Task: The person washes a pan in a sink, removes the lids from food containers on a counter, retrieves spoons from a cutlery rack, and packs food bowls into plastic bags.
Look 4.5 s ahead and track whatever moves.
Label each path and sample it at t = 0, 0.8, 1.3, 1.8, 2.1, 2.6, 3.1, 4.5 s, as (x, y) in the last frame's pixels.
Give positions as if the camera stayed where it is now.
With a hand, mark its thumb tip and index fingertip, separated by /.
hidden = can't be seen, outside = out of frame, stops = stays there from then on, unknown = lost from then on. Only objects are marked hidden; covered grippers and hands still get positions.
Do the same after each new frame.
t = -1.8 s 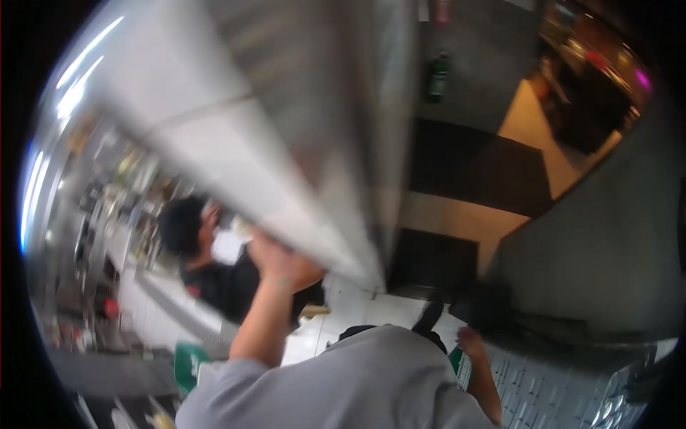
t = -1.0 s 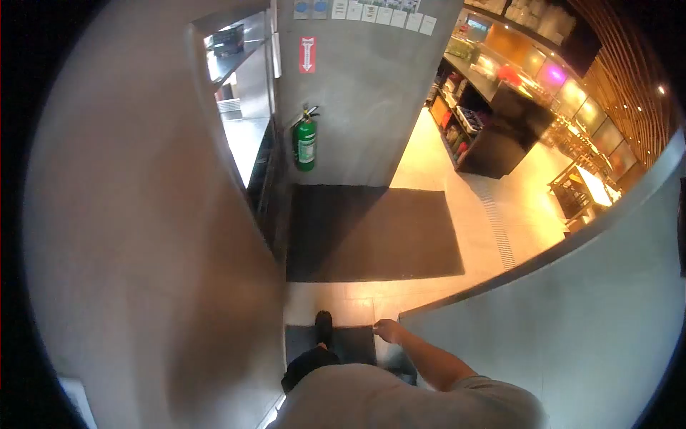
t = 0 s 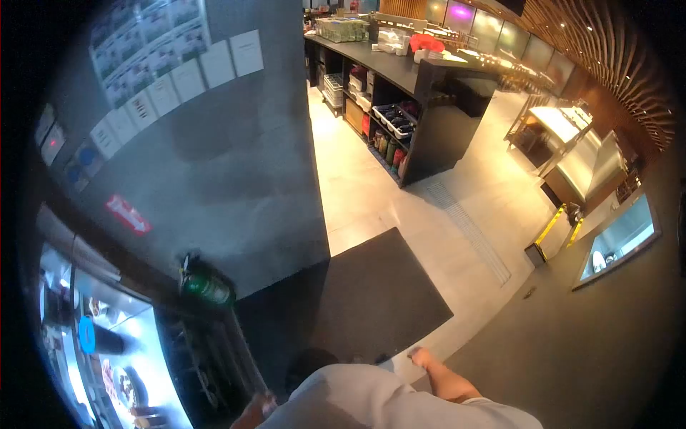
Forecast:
metal serving spoon: hidden hidden hidden hidden hidden (400, 132) (358, 119) (336, 141)
left hand: (270, 386)/(271, 392) (313, 225)/(309, 231) (312, 209)/(316, 227) (303, 155)/(306, 158) (327, 124)/(324, 126) (352, 126)/(350, 129) (361, 117)/(361, 120) (337, 140)/(340, 143)
right hand: (410, 355)/(411, 354) (430, 286)/(430, 289) (425, 160)/(426, 163) (394, 129)/(395, 130) (395, 126)/(396, 128) (400, 128)/(400, 129) (403, 115)/(404, 115) (412, 108)/(416, 109)

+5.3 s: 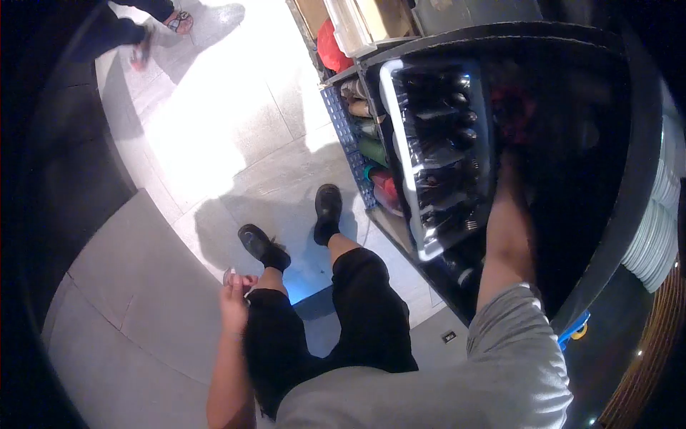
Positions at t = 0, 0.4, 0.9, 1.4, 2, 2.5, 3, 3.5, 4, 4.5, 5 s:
metal serving spoon: (229, 275) (226, 275) (325, 234) (319, 257) (342, 270) (362, 314) (309, 336) (238, 406) outside outside outside
steel ladle: hidden hidden (430, 213) (416, 246) (389, 268) (392, 320) (320, 340) (267, 408) outside outside outside
steel ladle: hidden hidden (434, 230) (435, 281) (423, 308) (398, 278) hidden hidden hidden hidden hidden
small steel ladle: hidden hidden (362, 198) (345, 257) (357, 273) (373, 296) hidden hidden hidden hidden hidden
left hand: (236, 273)/(245, 280) (233, 273)/(244, 280) (357, 264)/(346, 245) (368, 283)/(354, 279) (389, 287)/(385, 277) (391, 325)/(392, 328) (325, 335)/(325, 339) (280, 411)/(289, 404) outside outside outside
right hand: (512, 134)/(519, 129) (517, 153)/(528, 150) (398, 254)/(394, 249) (403, 306)/(395, 303) (400, 320)/(402, 305) (398, 301)/(390, 289) (485, 144)/(479, 141) (322, 365)/(304, 351) outside outside outside

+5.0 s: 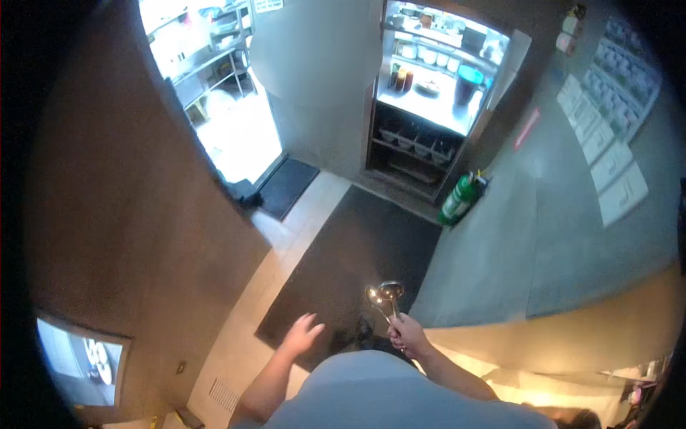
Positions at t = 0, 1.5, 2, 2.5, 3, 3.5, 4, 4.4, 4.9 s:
metal serving spoon: (379, 305) (313, 126) (251, 103) (232, 99) (258, 85) (262, 68) (274, 54) (287, 43) (296, 29)
steel ladle: (392, 298) (316, 124) (251, 100) (229, 98) (260, 84) (264, 67) (277, 53) (291, 41) (304, 27)
left hand: (322, 324)/(312, 313) (252, 205)/(253, 214) (218, 152)/(216, 158) (225, 148)/(225, 152) (193, 121)/(192, 123) (216, 97)/(217, 100) (235, 77)/(235, 79) (276, 46)/(278, 47) (298, 27)/(301, 29)
right hand: (392, 314)/(391, 320) (318, 124)/(319, 125) (255, 99)/(256, 100) (236, 96)/(240, 95) (260, 85)/(259, 85) (264, 68)/(264, 69) (275, 54)/(274, 55) (289, 42)/(287, 43) (304, 27)/(303, 29)

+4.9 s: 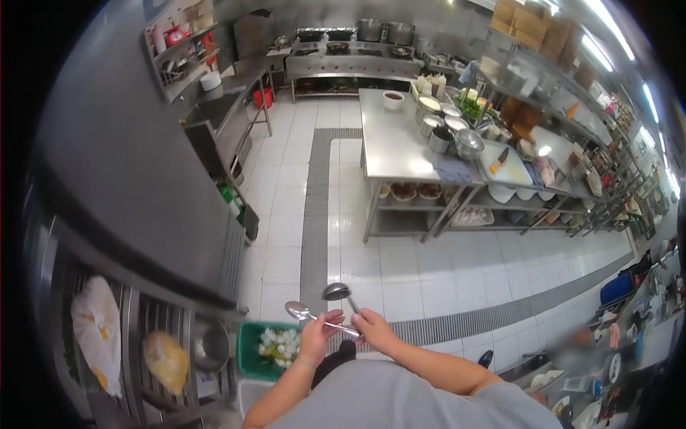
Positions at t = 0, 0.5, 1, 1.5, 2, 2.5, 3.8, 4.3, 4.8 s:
metal serving spoon: (315, 319) (291, 237) (244, 207) (285, 124) (336, 85) (399, 82) (396, 100) hidden hidden
steel ladle: (342, 295) (419, 254) (387, 154) (402, 146) (404, 126) stops
left hand: (320, 312)/(337, 311) (293, 229)/(306, 232) (245, 197)/(254, 199) (286, 115)/(294, 120) (340, 81)/(346, 89) (316, 114)/(313, 119) (367, 108)/(370, 114) (375, 125)/(380, 134) (390, 180)/(409, 178)
right hand: (356, 313)/(352, 318) (416, 261)/(413, 265) (385, 156)/(379, 161) (399, 147)/(404, 148) (348, 91)/(345, 93) (403, 86)/(405, 89) (378, 166)/(377, 169) (295, 186)/(297, 185) (270, 216)/(269, 218)

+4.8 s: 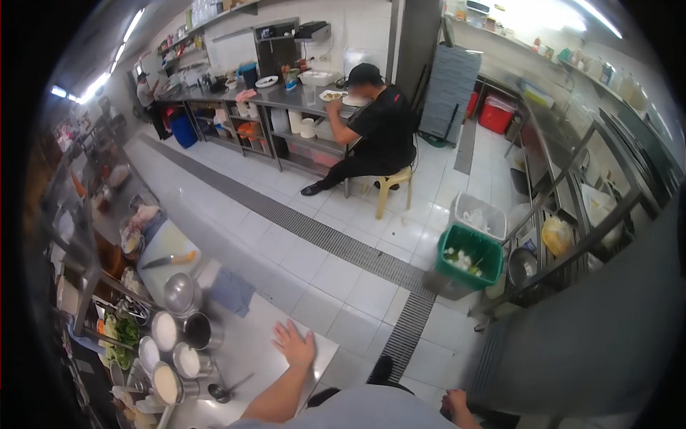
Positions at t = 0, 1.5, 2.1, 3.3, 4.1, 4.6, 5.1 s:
translucent plastic bag: hidden hidden hidden (353, 49) (301, 61) (280, 81) (284, 80)
left hand: (311, 333)/(287, 320) (301, 243)/(292, 246) (278, 242)/(272, 242) (253, 150)/(251, 154) (292, 70)/(296, 67) (279, 80)/(282, 80) (282, 77)/(284, 81)
right hand: (440, 395)/(441, 394) (384, 201)/(386, 202) (290, 75)/(288, 74) (358, 35)/(361, 35) (308, 50)/(311, 51) (354, 46)/(357, 49) (356, 42)/(359, 44)

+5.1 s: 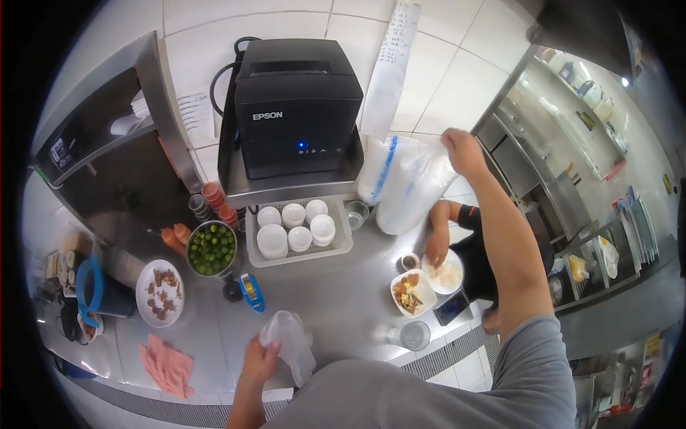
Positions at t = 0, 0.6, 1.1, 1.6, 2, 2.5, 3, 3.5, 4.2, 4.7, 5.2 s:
translucent plastic bag: (289, 343) (297, 340) (301, 340) (295, 341) (289, 364) (286, 371) (286, 367) (286, 364) (286, 361) stops
translucent plastic bag: (434, 161) (453, 144) (468, 124) (471, 125) (314, 302) (292, 348) (289, 345) (290, 344) stops
small blue-striped pack of plastic bags: (378, 168) (378, 168) (378, 168) (378, 168) (378, 168) (382, 172) (369, 194) (365, 195) (374, 180) (379, 175) (381, 161)
left hand: (278, 340)/(278, 333) (284, 329)/(281, 319) (289, 329)/(289, 320) (285, 329)/(297, 305) (302, 331)/(305, 304) (283, 365)/(283, 362) stops
right hand: (447, 141)/(445, 143) (479, 101)/(480, 104) (511, 60)/(514, 61) (555, 106)/(542, 100) (309, 386)/(308, 380) (375, 158)/(395, 135) (382, 138)/(392, 130) (397, 129)/(397, 129) (507, 63)/(494, 58) (391, 136)/(392, 135) (401, 115)/(400, 119)

